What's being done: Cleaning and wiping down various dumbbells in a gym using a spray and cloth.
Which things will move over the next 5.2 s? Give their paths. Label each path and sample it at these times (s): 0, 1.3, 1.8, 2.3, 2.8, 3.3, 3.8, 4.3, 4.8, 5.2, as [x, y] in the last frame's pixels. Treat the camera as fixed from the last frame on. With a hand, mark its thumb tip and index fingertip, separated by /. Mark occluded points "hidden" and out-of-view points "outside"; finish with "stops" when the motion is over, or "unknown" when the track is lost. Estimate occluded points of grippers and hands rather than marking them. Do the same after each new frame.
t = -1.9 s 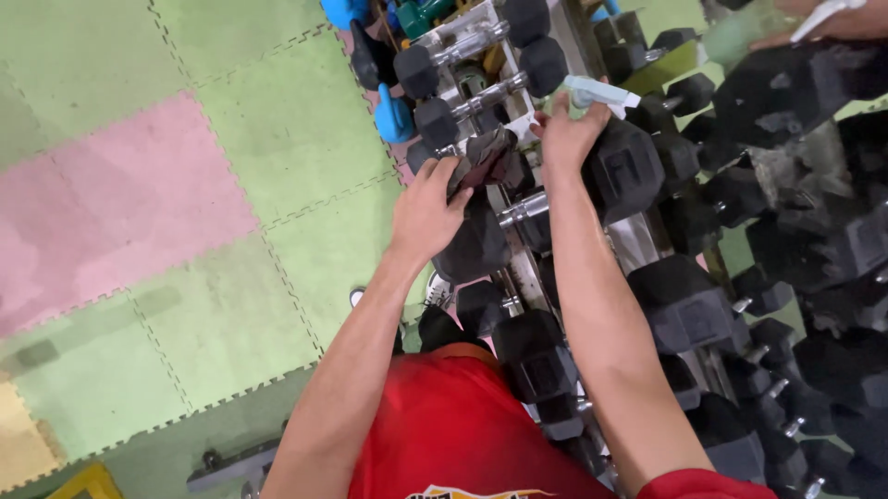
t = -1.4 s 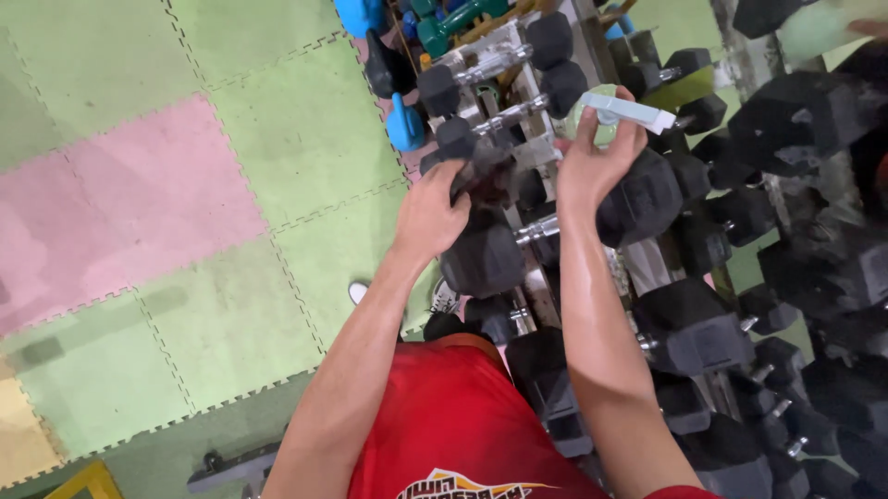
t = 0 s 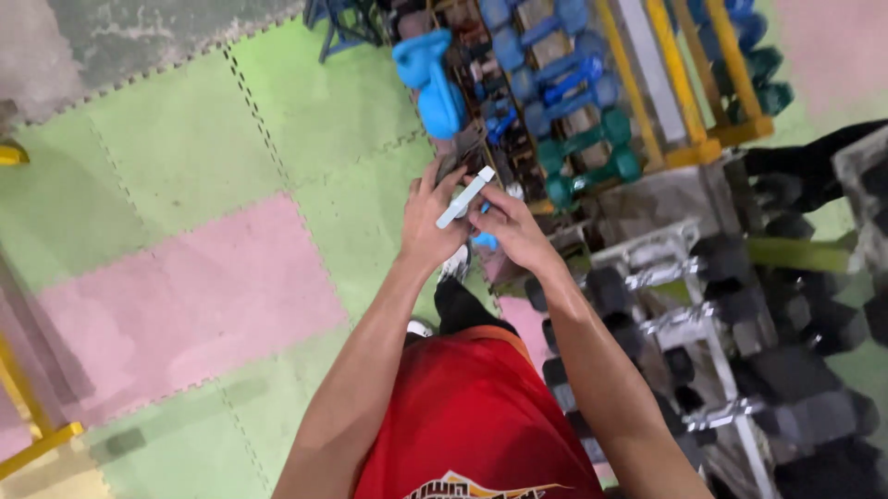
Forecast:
pale green spray bottle: [462, 205] [557, 130] [574, 133] [570, 142] [531, 107] [352, 69] [84, 55] outside outside outside
dark brown cleaning cloth: [465, 159] [568, 199] [561, 199] [571, 201] [537, 181] [418, 134] [220, 117] [78, 52] outside outside
green hex dumbbell: [592, 177] [588, 180] [584, 194] [583, 190] [556, 146] [428, 83] [214, 66] [65, 16] outside outside
left hand: [464, 212]/[464, 166] [574, 134]/[580, 117] [592, 132]/[591, 125] [585, 142]/[585, 131] [548, 105]/[544, 92] [358, 74]/[361, 44] [83, 35]/[85, 29] outside outside outside
right hand: [474, 215]/[465, 188] [603, 175]/[597, 184] [588, 175]/[577, 188] [594, 169]/[591, 178] [541, 134]/[543, 140] [401, 90]/[408, 82] [183, 83]/[192, 75] [29, 24]/[41, 16] outside outside

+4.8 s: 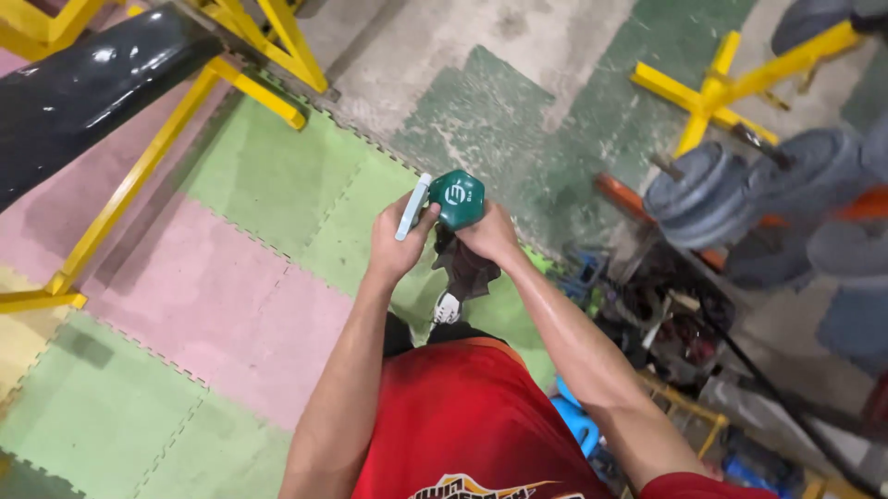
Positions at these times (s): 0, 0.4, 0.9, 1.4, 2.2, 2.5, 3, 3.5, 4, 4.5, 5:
pale green spray bottle: [412, 212] [314, 123] outside outside outside outside outside stops
dark brown cleaning cloth: [465, 266] [383, 181] [262, 41] outside outside outside outside outside outside outside outside
green hex dumbbell: [457, 202] [365, 118] outside outside outside outside outside outside outside outside outside
left hand: [436, 207]/[427, 198] [329, 102]/[323, 99] outside outside outside outside outside outside outside outside outside
right hand: [449, 222]/[460, 216] [360, 142]/[372, 134] outside outside outside outside outside outside outside outside outside

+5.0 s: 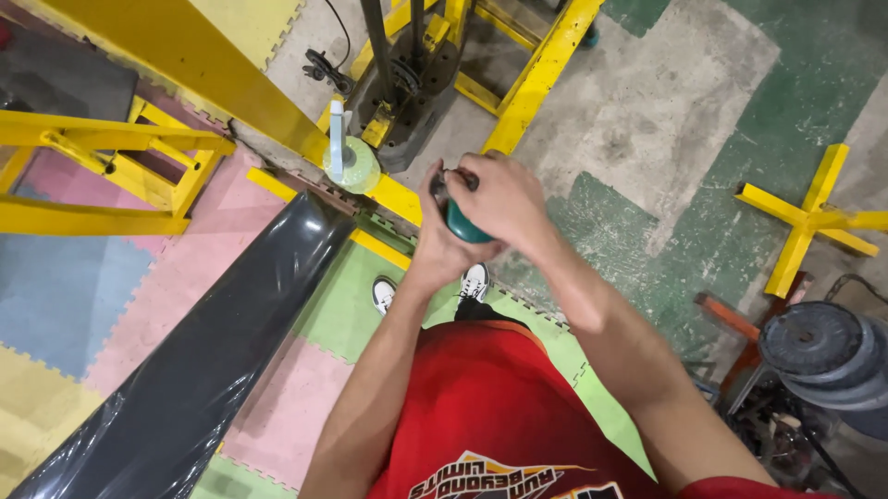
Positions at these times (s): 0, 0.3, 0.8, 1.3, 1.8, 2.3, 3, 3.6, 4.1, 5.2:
dark brown cleaning cloth: [452, 184] [462, 178] [470, 201] [507, 185] hidden hidden [484, 224] [513, 199] [546, 219] [501, 184]
green hex dumbbell: [468, 216] [475, 219] [462, 224] [484, 202] [482, 191] [470, 165] [483, 175] [493, 213] [486, 219] [483, 182]
left hand: [506, 252]/[451, 165] [506, 257]/[435, 158] [493, 262]/[438, 149] [484, 219]/[507, 162] [498, 196]/[491, 170] [484, 168]/[480, 146] [498, 188]/[495, 162] [500, 221]/[503, 187] [471, 241]/[456, 198] [504, 195]/[486, 139]
right hand: [453, 177]/[461, 178] [470, 174]/[467, 178] [461, 206]/[458, 191] [533, 175]/[497, 162] [446, 217]/[455, 183] [429, 194]/[444, 165] [456, 202]/[453, 173] [503, 197]/[474, 195] [533, 209]/[523, 184] [500, 202]/[499, 153]

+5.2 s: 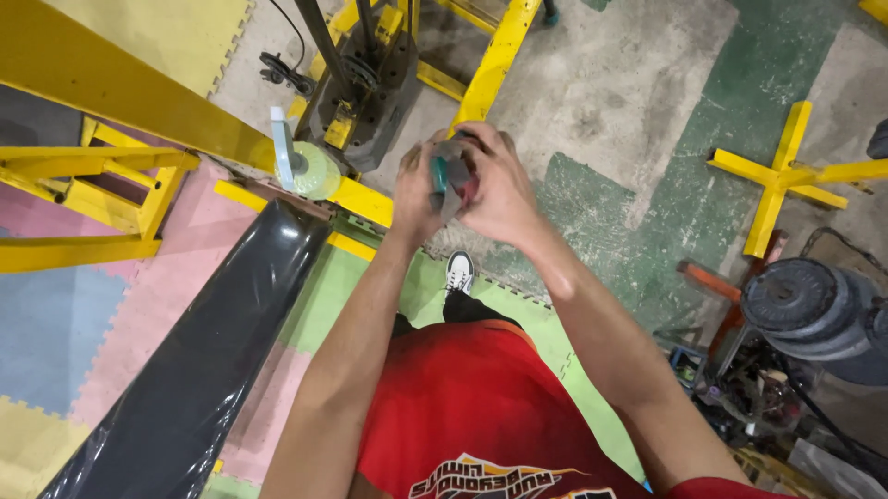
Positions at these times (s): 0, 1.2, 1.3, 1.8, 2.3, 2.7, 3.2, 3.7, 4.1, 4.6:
dark brown cleaning cloth: [457, 177] [450, 156] [444, 144] [422, 148] [468, 160] [444, 193] hidden hidden hidden hidden
green hex dumbbell: [443, 176] [457, 178] [455, 174] [427, 174] [459, 164] [465, 165] [471, 167] [467, 144] [460, 144] [469, 178]
left hand: [466, 188]/[440, 132] [450, 160]/[461, 144] [437, 151]/[461, 142] [456, 184]/[441, 145] [484, 131]/[445, 78] [475, 121]/[444, 94] [482, 167]/[496, 136] [469, 142]/[460, 134] [476, 154]/[463, 148] [475, 183]/[468, 168]
right hand: [458, 196]/[450, 147] [422, 132]/[429, 129] [426, 116]/[436, 117] [422, 145]/[421, 128] [481, 110]/[468, 103] [419, 203]/[433, 165] [437, 198]/[424, 157] [425, 169]/[434, 139] [424, 182]/[424, 150] [445, 194]/[441, 172]

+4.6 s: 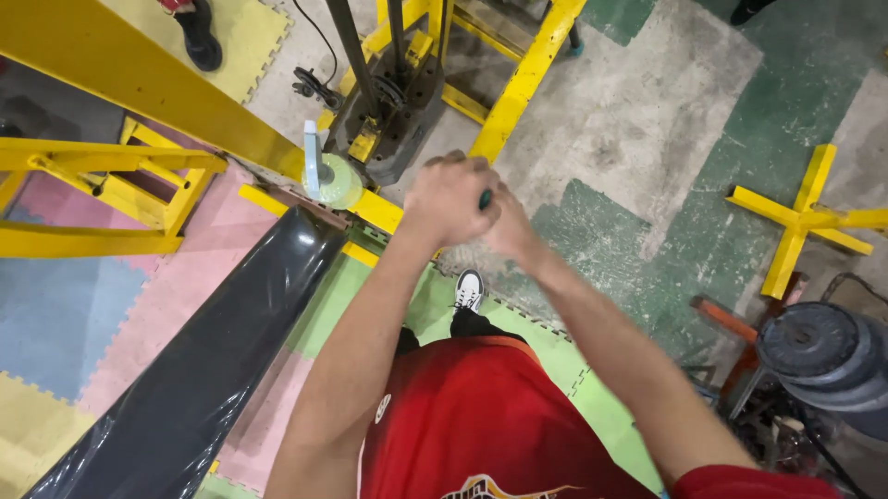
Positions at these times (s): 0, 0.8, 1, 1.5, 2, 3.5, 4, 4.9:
dark brown cleaning cloth: hidden [472, 245] [471, 242] [469, 235] [468, 228] [528, 362] outside outside
green hex dumbbell: [484, 200] [498, 178] [485, 187] [458, 207] [475, 200] [531, 345] outside outside
left hand: [489, 206]/[483, 191] [509, 185]/[497, 176] [522, 191]/[505, 179] [530, 245]/[520, 228] [509, 191]/[505, 180] [516, 375]/[546, 354] outside outside
right hand: [459, 213]/[458, 192] [454, 256]/[476, 209] [462, 234]/[459, 205] [502, 228]/[484, 207] [453, 236]/[485, 198] [541, 355]/[526, 320] outside outside

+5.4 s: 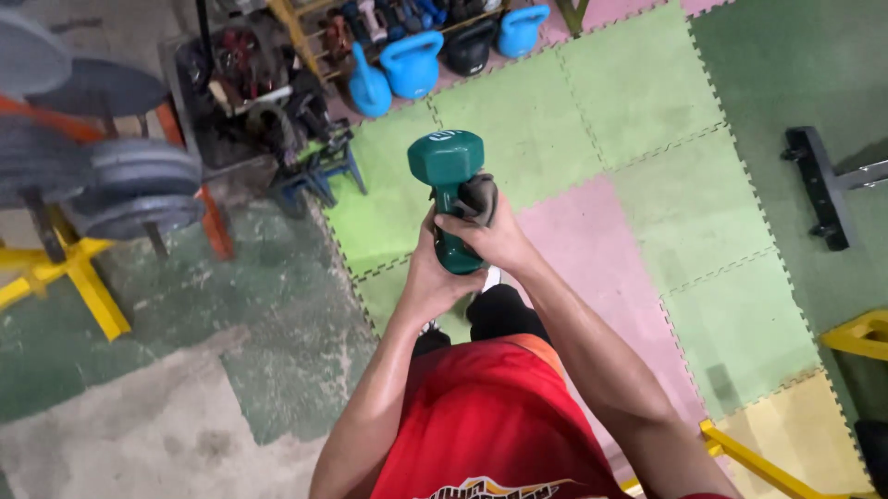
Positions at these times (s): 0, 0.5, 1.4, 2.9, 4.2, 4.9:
dark brown cleaning cloth: [476, 200] [568, 0] outside outside outside outside
green hex dumbbell: [452, 201] [545, 5] outside outside stops
left hand: [483, 271]/[438, 198] [569, 74]/[524, 8] outside outside outside outside
right hand: [442, 221]/[447, 191] [531, 24]/outside outside outside outside outside

